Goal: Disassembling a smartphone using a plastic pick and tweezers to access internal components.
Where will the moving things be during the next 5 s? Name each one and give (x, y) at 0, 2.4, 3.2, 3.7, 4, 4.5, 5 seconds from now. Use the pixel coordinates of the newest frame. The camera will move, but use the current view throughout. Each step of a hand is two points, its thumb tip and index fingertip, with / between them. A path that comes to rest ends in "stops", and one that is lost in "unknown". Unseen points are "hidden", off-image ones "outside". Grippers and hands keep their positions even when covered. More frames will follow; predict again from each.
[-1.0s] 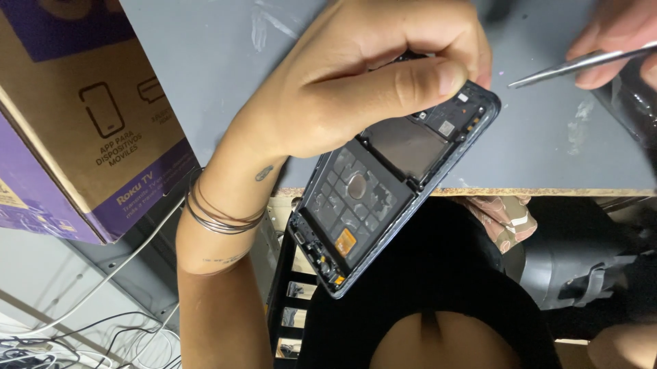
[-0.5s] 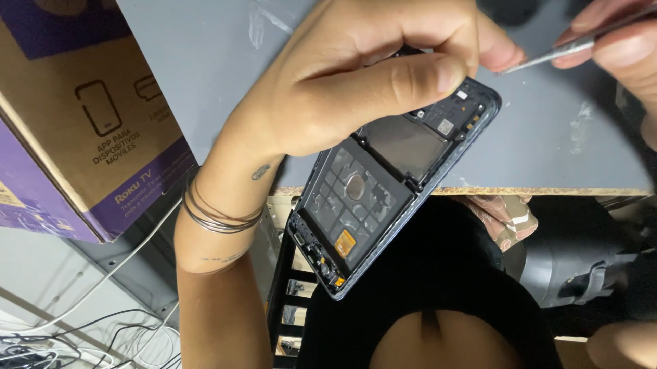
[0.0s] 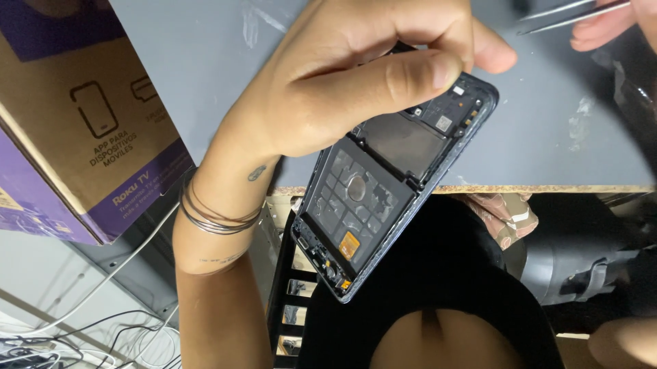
opened smartphone chassis: (388, 167) (378, 172) (388, 167) (385, 170) (385, 168) (380, 184) (400, 185)
metal tweezers: (580, 14) (562, 136) (534, 159) (567, 143) (591, 131) (642, 105) outside
left hand: (455, 62)/(440, 93) (456, 80)/(430, 104) (446, 77)/(427, 100) (457, 76)/(435, 99) (451, 76)/(427, 99) (460, 90)/(434, 107) (467, 81)/(448, 97)
right hand: (637, 69)/(618, 71) (637, 153)/(574, 115) (580, 164)/(566, 130) unknown

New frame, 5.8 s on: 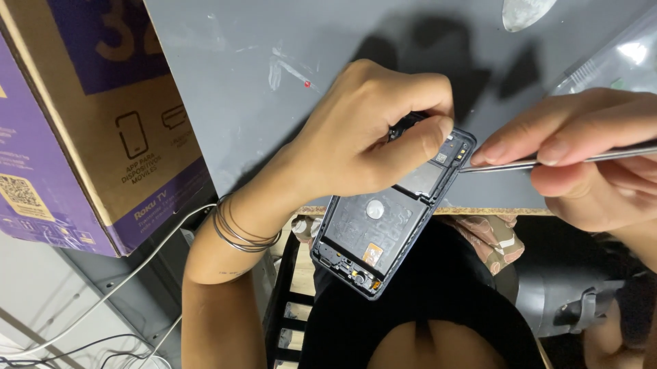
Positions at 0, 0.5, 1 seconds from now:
opened smartphone chassis: (393, 199) (390, 200) (397, 180)
metal tweezers: (580, 159) (574, 164) (590, 144)
left hand: (442, 126)/(429, 135) (442, 128)/(427, 139) (431, 105)/(419, 120)
right hand: (564, 173)/(552, 156) (557, 182)/(545, 161) (651, 134)/(577, 132)

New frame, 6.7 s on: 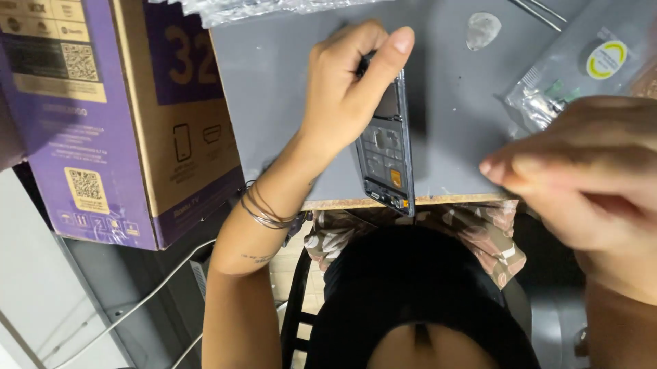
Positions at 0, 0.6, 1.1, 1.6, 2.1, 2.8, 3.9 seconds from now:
opened smartphone chassis: (386, 128) (363, 141) (363, 145) (373, 144) (366, 146) (364, 147) (367, 153)
translucent plastic pick: (483, 30) (483, 30) (434, 111) (405, 115) hidden hidden hidden
left hand: (404, 37)/(382, 75) (384, 37)/(352, 83) (406, 51)/(369, 91) (419, 63)/(376, 96) (414, 67)/(373, 97) (416, 73)/(373, 103) (422, 79)/(376, 105)
right hand: (499, 175)/(501, 171) (465, 47)/(486, 4) (444, 114)/(448, 101) (417, 125)/(451, 130) (420, 131)/(441, 131) (427, 152)/(441, 146) (421, 147)/(443, 145)

